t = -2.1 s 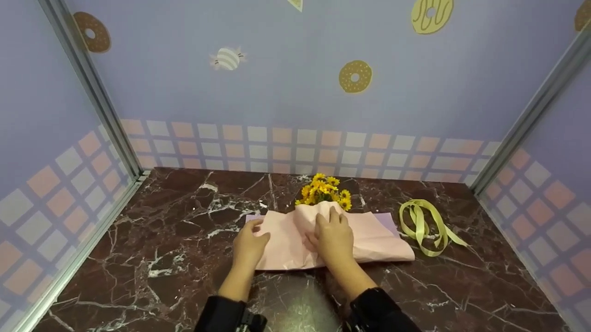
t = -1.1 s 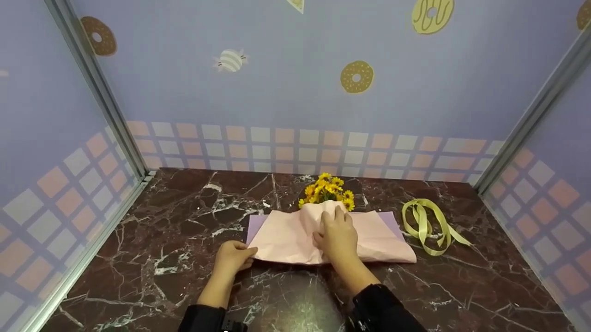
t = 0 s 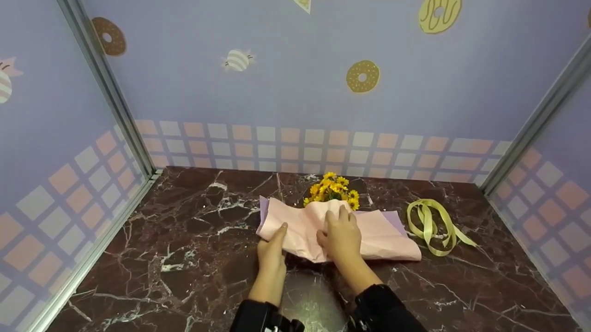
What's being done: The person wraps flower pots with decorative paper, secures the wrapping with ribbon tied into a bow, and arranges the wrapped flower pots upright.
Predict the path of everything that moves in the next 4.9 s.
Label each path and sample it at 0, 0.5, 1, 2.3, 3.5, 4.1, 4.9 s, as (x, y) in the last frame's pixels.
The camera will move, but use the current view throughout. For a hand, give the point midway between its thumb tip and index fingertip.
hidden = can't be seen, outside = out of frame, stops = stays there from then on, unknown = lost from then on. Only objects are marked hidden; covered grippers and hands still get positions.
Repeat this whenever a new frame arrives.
pink and purple wrapping paper: (328, 231) (326, 231) (323, 234) (343, 239) (341, 235) (343, 236) (346, 238)
pot of yellow flowers: (331, 194) (332, 195) (327, 198) (316, 201) (318, 199) stops
left hand: (276, 221) (274, 221) (284, 215) (328, 222) (318, 218) (312, 217) (312, 215)
right hand: (320, 219) (320, 221) (312, 223) (337, 206) (352, 215) (354, 216) (355, 221)

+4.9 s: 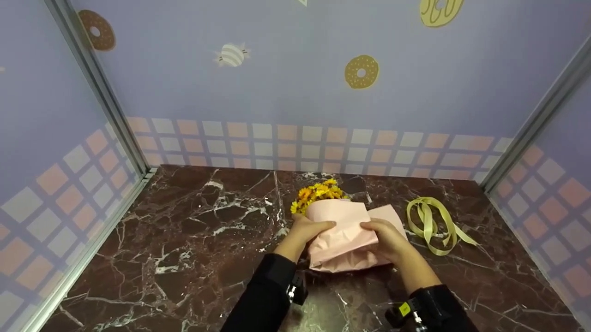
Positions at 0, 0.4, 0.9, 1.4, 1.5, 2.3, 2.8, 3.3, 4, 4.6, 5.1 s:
pink and purple wrapping paper: (344, 238) (350, 236) (353, 235) (353, 233) (355, 233) (355, 231) (351, 232) (356, 232) (343, 235) (340, 237) (337, 239)
right hand: (354, 221) (363, 236) (362, 234) (353, 243) (355, 244) (343, 253) (355, 222) (329, 212) (338, 215) (338, 222) (337, 230)

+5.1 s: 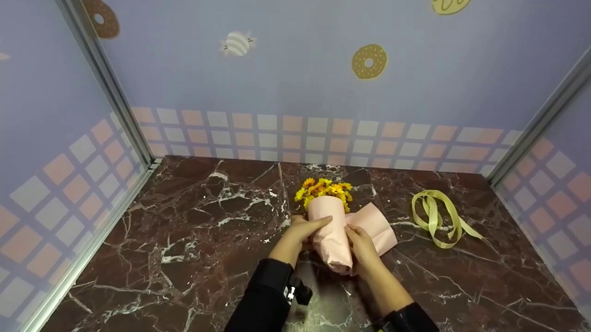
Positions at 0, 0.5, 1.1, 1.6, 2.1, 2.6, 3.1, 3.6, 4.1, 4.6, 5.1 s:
left hand: (312, 214) (311, 215) (313, 216) (314, 216) (314, 216) (313, 216) (311, 216) (313, 216) (315, 216) (317, 217) (324, 220)
right hand: (342, 222) (347, 228) (390, 224) (386, 233) (385, 231) (385, 230) (383, 229) (371, 222) (371, 222) (351, 223) (327, 227)

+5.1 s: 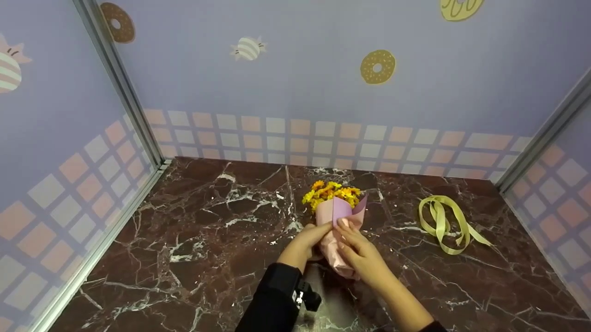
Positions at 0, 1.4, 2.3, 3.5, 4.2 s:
pink and purple wrapping paper: (339, 232) (338, 238) (334, 236) (329, 236) (327, 236)
pot of yellow flowers: (331, 196) (331, 197) (321, 197) (314, 197) (316, 197)
right hand: (334, 230) (351, 247) (357, 250) (355, 250) (346, 221)

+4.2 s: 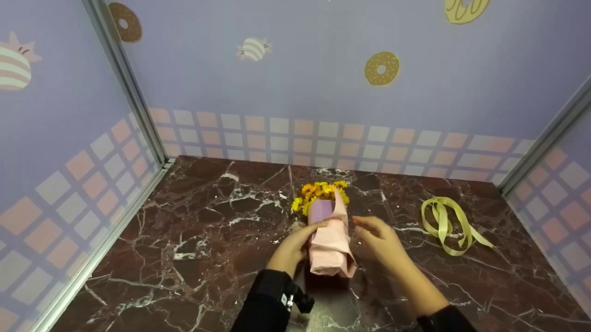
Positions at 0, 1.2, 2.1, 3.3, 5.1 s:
pink and purple wrapping paper: (330, 236) (340, 249) (333, 239) (334, 244) (318, 235)
pot of yellow flowers: (319, 196) (339, 199) (324, 194) (331, 196) hidden
left hand: (323, 222) (338, 234) (328, 223) (328, 227) unknown
right hand: (349, 221) (357, 202) (342, 226) (343, 230) (338, 248)

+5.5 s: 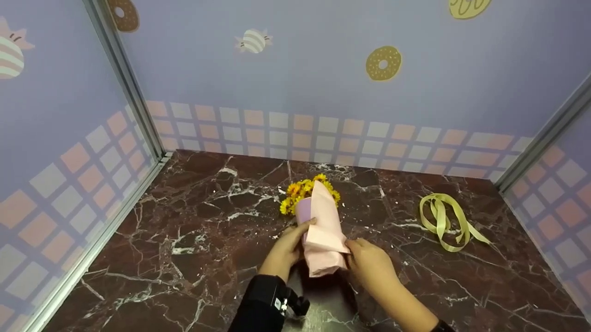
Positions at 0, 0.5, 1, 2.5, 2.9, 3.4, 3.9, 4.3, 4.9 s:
pink and purple wrapping paper: (321, 231) (324, 229) (327, 232) (335, 239) (338, 241) (336, 237) (336, 236) (335, 235) (332, 233)
pot of yellow flowers: (307, 195) (305, 195) (308, 195) (324, 195) (329, 195) (324, 193) stops
left hand: (313, 219) (316, 218) (319, 217) (330, 224) (335, 225) (328, 219) (325, 217) stops
right hand: (344, 246) (356, 248) (357, 251) (333, 229) (338, 231) (349, 231) (351, 232) (353, 228) (338, 234)

